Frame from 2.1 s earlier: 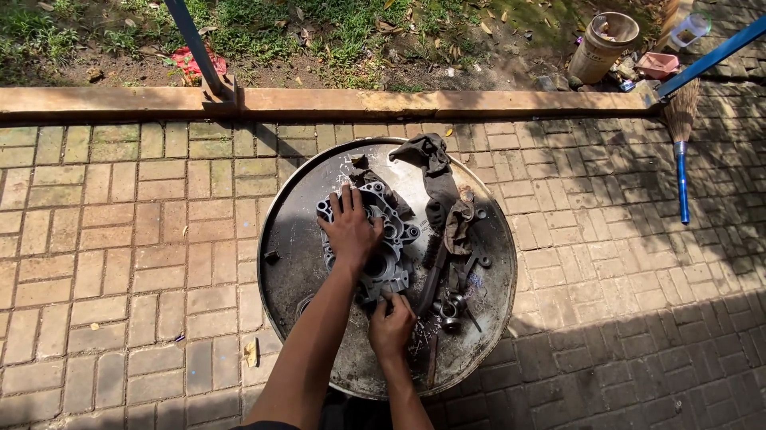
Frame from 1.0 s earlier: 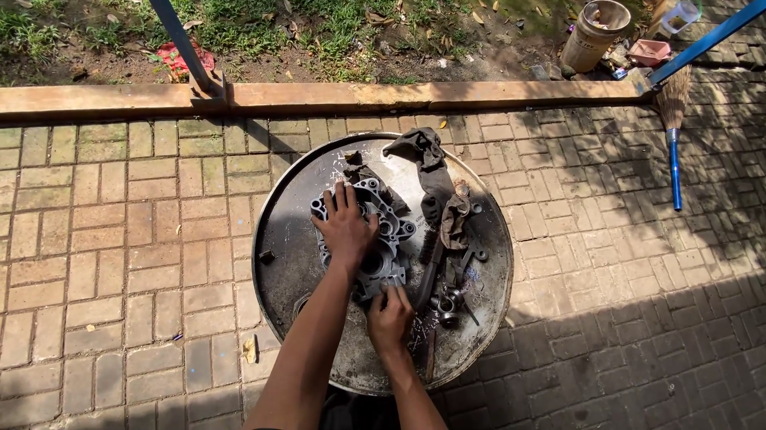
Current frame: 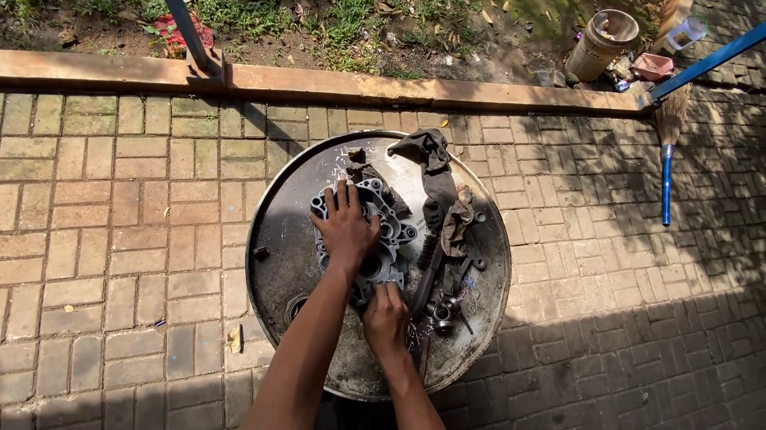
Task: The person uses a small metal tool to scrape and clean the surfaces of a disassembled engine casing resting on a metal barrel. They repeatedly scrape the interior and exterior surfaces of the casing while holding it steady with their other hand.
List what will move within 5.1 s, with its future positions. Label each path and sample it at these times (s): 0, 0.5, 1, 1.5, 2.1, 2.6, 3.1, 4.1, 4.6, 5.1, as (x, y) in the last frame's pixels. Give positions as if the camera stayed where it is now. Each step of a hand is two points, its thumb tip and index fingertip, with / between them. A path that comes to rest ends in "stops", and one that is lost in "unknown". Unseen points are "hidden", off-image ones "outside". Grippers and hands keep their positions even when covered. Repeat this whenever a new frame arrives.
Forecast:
left hand: (377, 213)/(351, 181) (374, 214)/(349, 183) (375, 213)/(351, 182) (370, 210)/(346, 181) (368, 209)/(345, 181) (368, 212)/(347, 183) (369, 212)/(347, 183) (368, 219)/(351, 192) outside unknown
right hand: (379, 292)/(374, 286) (381, 305)/(374, 297) (380, 292)/(373, 288) (376, 302)/(368, 300) (379, 292)/(369, 292) (375, 302)/(367, 295) (375, 290)/(367, 284) (372, 297)/(369, 290) (373, 309)/(368, 305) (373, 303)/(368, 300)

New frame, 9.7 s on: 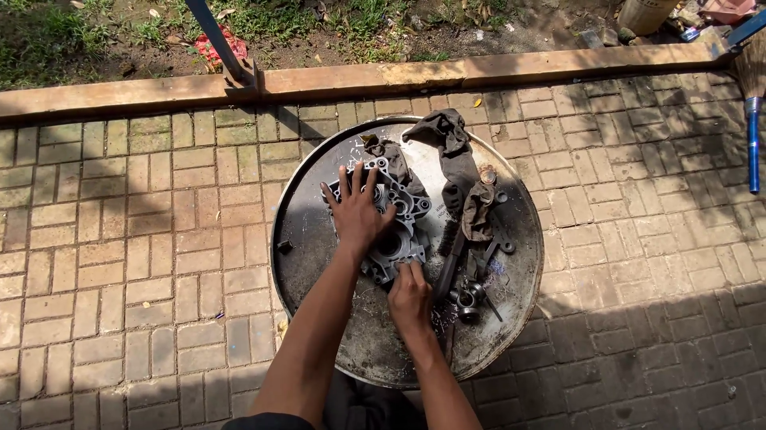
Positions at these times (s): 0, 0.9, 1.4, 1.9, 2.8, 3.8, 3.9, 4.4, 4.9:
grey engine casing: (379, 225) (380, 221) (380, 224) (379, 244) (384, 252) stops
small grey abrasive piece: (408, 264) (408, 264) (432, 241) (411, 301) (407, 287) (414, 307) (427, 301) (423, 274) hidden
left hand: (388, 207)/(377, 166) (387, 206)/(375, 165) (387, 206)/(375, 165) (390, 228)/(383, 187) (403, 226)/(382, 188) (399, 227)/(381, 190) (397, 227)/(382, 191) (387, 225)/(381, 199) (387, 227)/(380, 207)
right hand: (399, 274)/(392, 273) (403, 271)/(395, 271) (431, 241)/(425, 235) (413, 306)/(411, 298) (402, 298)/(395, 290) (415, 313)/(412, 305) (428, 303)/(426, 295) (429, 277)/(425, 271) (443, 321)/(437, 314)

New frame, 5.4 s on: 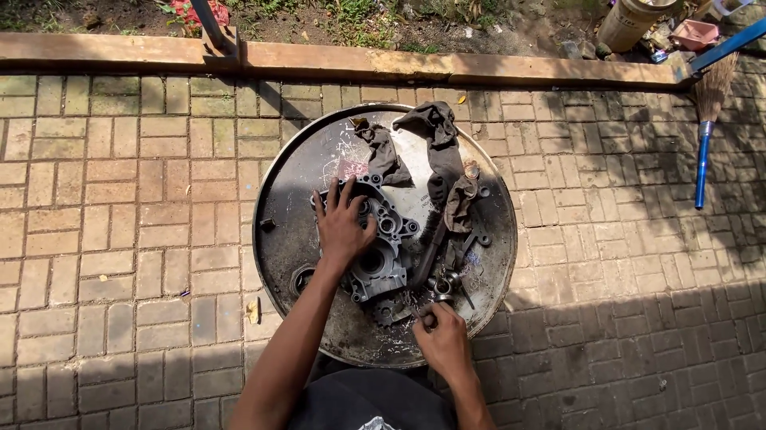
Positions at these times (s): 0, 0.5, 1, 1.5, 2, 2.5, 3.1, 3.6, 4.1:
slim rusty metal scraper: (427, 319) (384, 303) (382, 304) (390, 310) (385, 308) (381, 302) (382, 295) (386, 298) (389, 305)
right hand: (418, 322)/(419, 324) (380, 299)/(380, 286) (379, 300)/(376, 296) (384, 299)/(386, 292) (379, 306)/(382, 292) (379, 303)/(374, 288) (379, 301)/(375, 289) (383, 303)/(379, 292) (388, 301)/(384, 292)

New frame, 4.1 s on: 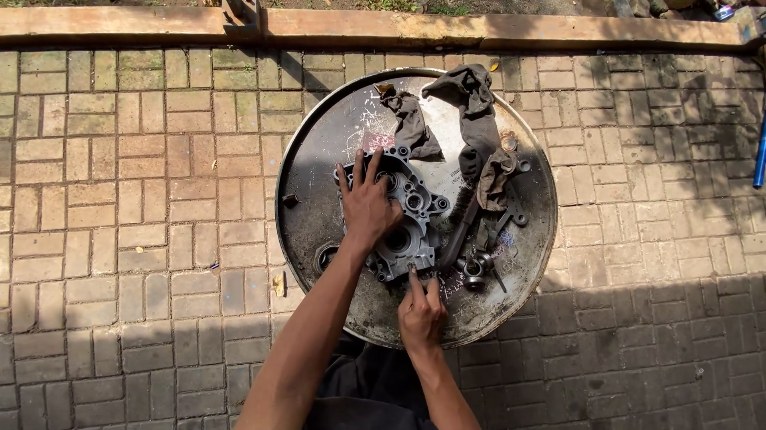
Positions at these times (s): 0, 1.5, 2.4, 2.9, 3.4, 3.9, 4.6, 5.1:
right hand: (412, 280)/(408, 270) (399, 289)/(393, 281) (405, 307)/(405, 264) (415, 305)/(408, 268) (410, 273)/(412, 259) (402, 277)/(395, 271) (402, 281)/(396, 272) (410, 293)/(411, 277)

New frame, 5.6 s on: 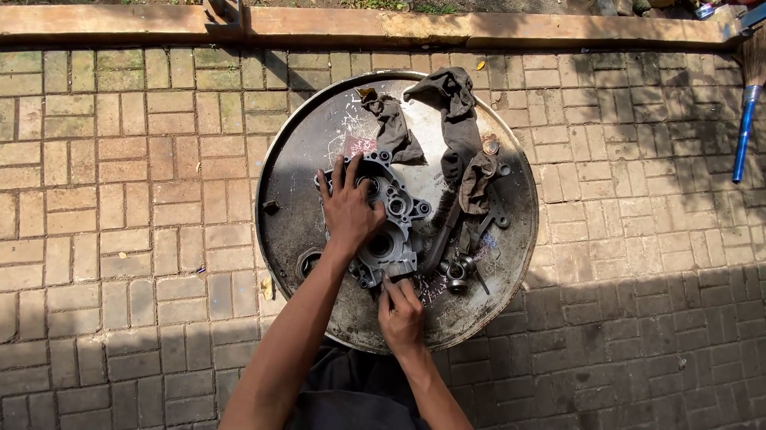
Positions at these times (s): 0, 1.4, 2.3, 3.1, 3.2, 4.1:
slim rusty metal scraper: (389, 290) (402, 290) (392, 297) (390, 284) (394, 281) (415, 325)
right hand: (383, 289)/(379, 282) (401, 291)/(400, 276) (389, 292)/(382, 284) (387, 288)/(386, 269) (390, 287)/(389, 268) (462, 294)/(458, 284)

